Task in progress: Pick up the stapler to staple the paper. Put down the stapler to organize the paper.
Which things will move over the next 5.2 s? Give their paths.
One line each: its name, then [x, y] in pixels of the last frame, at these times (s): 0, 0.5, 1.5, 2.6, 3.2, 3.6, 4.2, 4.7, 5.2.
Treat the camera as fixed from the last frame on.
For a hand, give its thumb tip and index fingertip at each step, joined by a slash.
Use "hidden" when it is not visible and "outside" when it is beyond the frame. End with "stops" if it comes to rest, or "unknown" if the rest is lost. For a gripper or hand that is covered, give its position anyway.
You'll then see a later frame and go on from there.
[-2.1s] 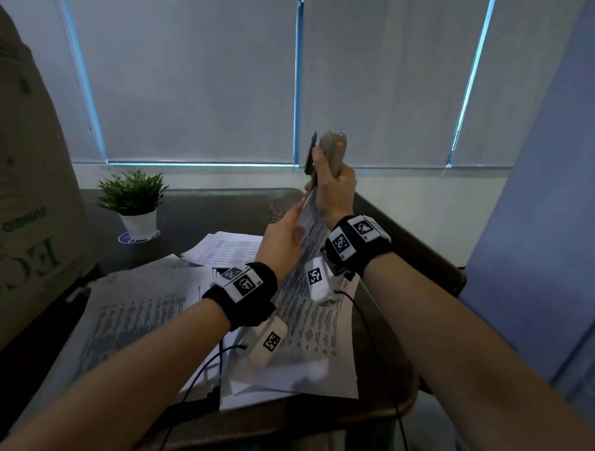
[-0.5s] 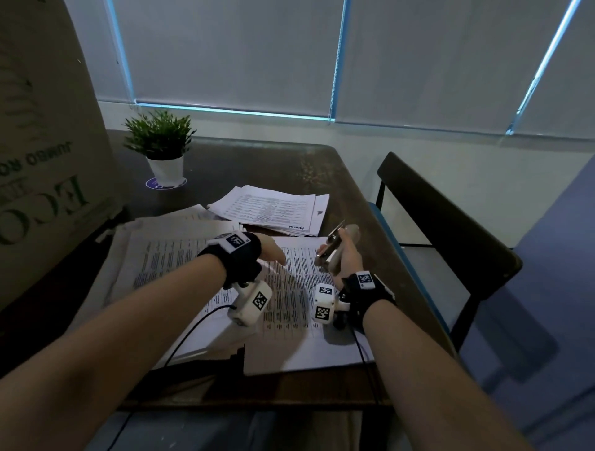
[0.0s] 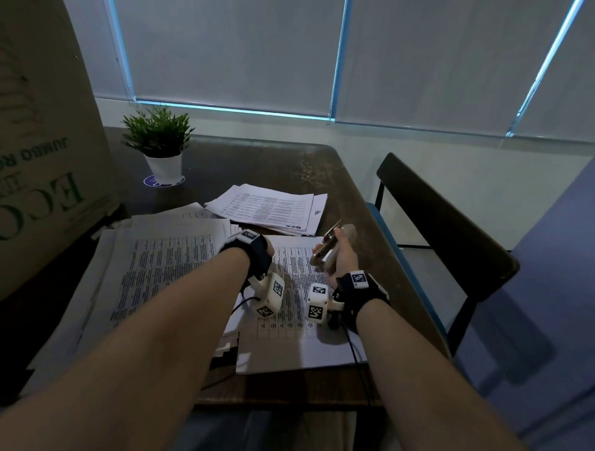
grey stapler: [333, 245] [335, 245] [381, 135] [370, 102] [367, 259] [365, 263] [363, 269] [363, 269] hidden
set of printed sheets: [294, 299] [294, 297] [314, 271] [334, 282] [297, 272] [244, 208] [155, 282] [157, 272] [213, 201]
left hand: [262, 262]/[261, 263] [273, 259]/[267, 257] [297, 203]/[302, 212] [325, 182]/[335, 166] [262, 222]/[259, 210] [201, 164]/[197, 149] [106, 275]/[96, 278] [108, 253]/[100, 240] [147, 170]/[141, 158]
right hand: [334, 230]/[323, 243] [335, 229]/[325, 243] [360, 132]/[357, 137] [346, 103]/[342, 130] [364, 253]/[371, 249] [282, 193]/[283, 202] [185, 280]/[210, 268] [194, 279]/[218, 270] [252, 188]/[260, 181]

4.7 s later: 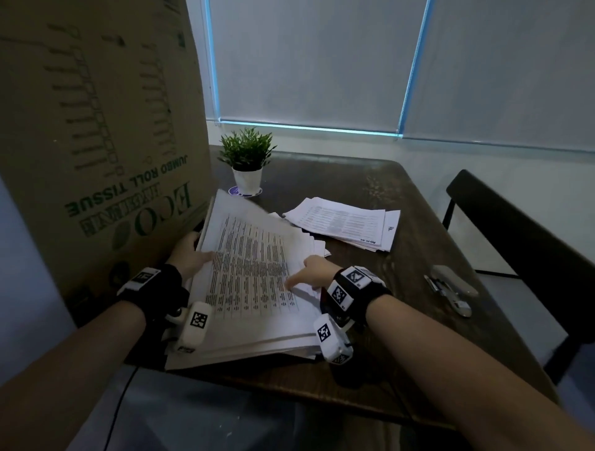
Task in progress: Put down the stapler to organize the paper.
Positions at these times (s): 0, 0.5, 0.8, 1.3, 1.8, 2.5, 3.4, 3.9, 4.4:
set of printed sheets: [251, 272] [360, 222] [509, 192] [581, 216] [557, 199] [457, 211] [567, 228] [560, 245] [495, 247]
left hand: [216, 252]/[209, 240] [265, 184]/[262, 174] [359, 159]/[345, 155] [416, 143]/[401, 153] [399, 178]/[391, 168] [353, 199]/[351, 191] [362, 221]/[364, 195] [382, 208]/[391, 191] [370, 233]/[368, 223]
right hand: [283, 281]/[300, 276] [355, 203]/[355, 197] [455, 173]/[446, 163] [479, 170]/[471, 166] [471, 195]/[467, 188] [434, 263]/[433, 250] [566, 228]/[560, 214] [555, 240]/[543, 232] [529, 261]/[511, 260]

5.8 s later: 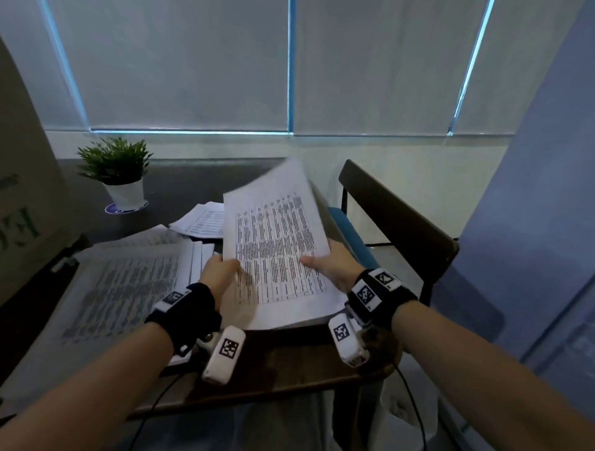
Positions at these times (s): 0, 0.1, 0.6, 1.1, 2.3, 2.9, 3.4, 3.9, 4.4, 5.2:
set of printed sheets: [274, 249] [268, 271] [249, 304] stops
thick stack of printed papers: [121, 293] [121, 293] [121, 293] [98, 308] [68, 220] [93, 208] [191, 176] [217, 161] [248, 178] [252, 182]
left hand: [235, 266]/[241, 260] [229, 283]/[235, 282] [169, 252]/[162, 251] [90, 302]/[64, 307] [63, 177]/[48, 170] [76, 187]/[66, 189] [169, 191]/[167, 181] [232, 100]/[241, 105] [220, 159]/[219, 154] [221, 163]/[215, 159]
right hand: [301, 259]/[302, 246] [296, 277]/[297, 266] [242, 235]/[257, 238] [155, 296]/[173, 285] [156, 200]/[189, 193] [171, 210]/[178, 202] [254, 187]/[273, 172] [283, 139]/[276, 128] [293, 188]/[296, 182] [284, 190]/[292, 183]

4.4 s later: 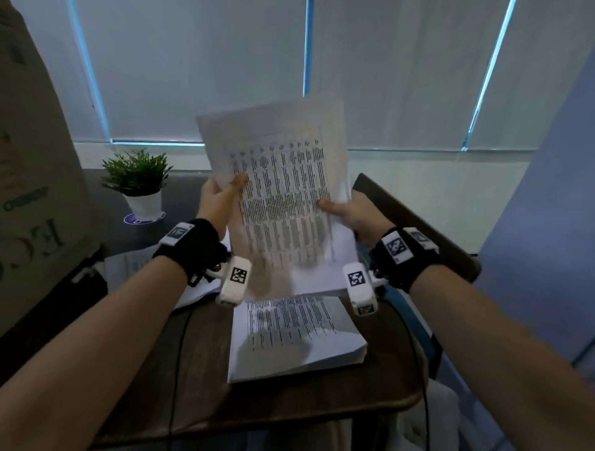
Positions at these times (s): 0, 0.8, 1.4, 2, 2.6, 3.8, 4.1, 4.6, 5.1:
thick stack of printed papers: [281, 200] [285, 202] [281, 272] [285, 297] [285, 229] [291, 213] [274, 224] [272, 219] [288, 264]
left hand: [245, 176]/[243, 171] [246, 181]/[240, 176] [244, 266]/[243, 269] [261, 296]/[249, 294] [244, 232]/[234, 211] [245, 206]/[240, 219] [232, 226]/[233, 222] [233, 242]/[230, 238] [230, 256]/[228, 238]
right hand: [316, 206]/[318, 199] [307, 208]/[314, 200] [317, 277]/[318, 276] [318, 314]/[337, 312] [319, 232]/[321, 226] [315, 207]/[315, 204] [319, 219]/[325, 205] [323, 245]/[330, 232] [347, 261]/[348, 238]

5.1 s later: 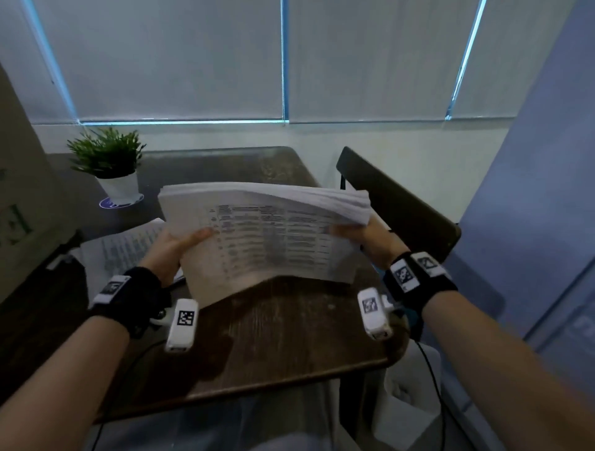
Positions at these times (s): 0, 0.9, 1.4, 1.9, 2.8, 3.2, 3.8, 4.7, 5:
thick stack of printed papers: [270, 237] [252, 201] [266, 195] [271, 246] [258, 282] stops
thin stack of printed papers: [121, 256] [121, 256] [121, 256] [121, 256] [133, 257] [128, 250] [119, 253] [124, 191] [262, 173]
left hand: [209, 232]/[207, 214] [225, 214]/[216, 198] [219, 208]/[222, 198] [232, 256]/[234, 257] [112, 235]/[121, 239] [112, 256]/[101, 259] [89, 266]/[82, 272] [90, 202]/[94, 205] [161, 210]/[163, 221]
right hand: [328, 231]/[328, 208] [334, 215]/[319, 214] [300, 213]/[305, 191] [289, 258]/[302, 254] [178, 189]/[198, 197] [172, 232]/[188, 231] [169, 285]/[164, 277] [181, 207]/[183, 206] [274, 205]/[271, 213]

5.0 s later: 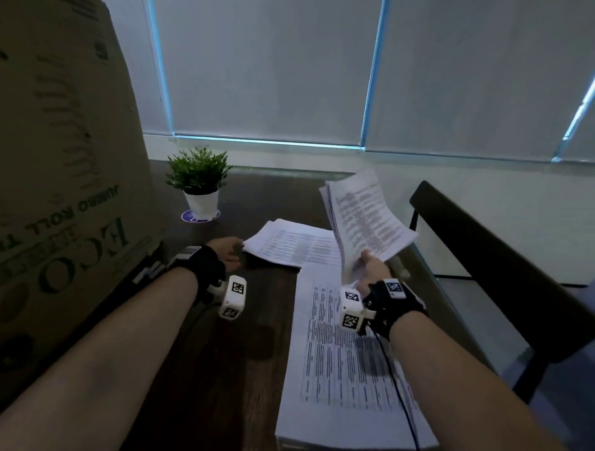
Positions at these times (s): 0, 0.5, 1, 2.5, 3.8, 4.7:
thin stack of printed papers: [364, 223] [360, 231] [351, 231] [301, 230] [171, 369] [174, 299]
loose pile of printed papers: [291, 244] [302, 241] [285, 227] [216, 379] [185, 448] [163, 186]
left hand: [243, 241]/[242, 251] [266, 243]/[268, 241] [274, 237]/[259, 229] [257, 265]/[261, 255] [144, 362]/[135, 358] [136, 298]/[124, 282]
right hand: [359, 251]/[353, 257] [365, 260]/[357, 256] [358, 259]/[352, 256] [311, 259]/[311, 247] [207, 389]/[222, 358] [221, 305]/[233, 312]

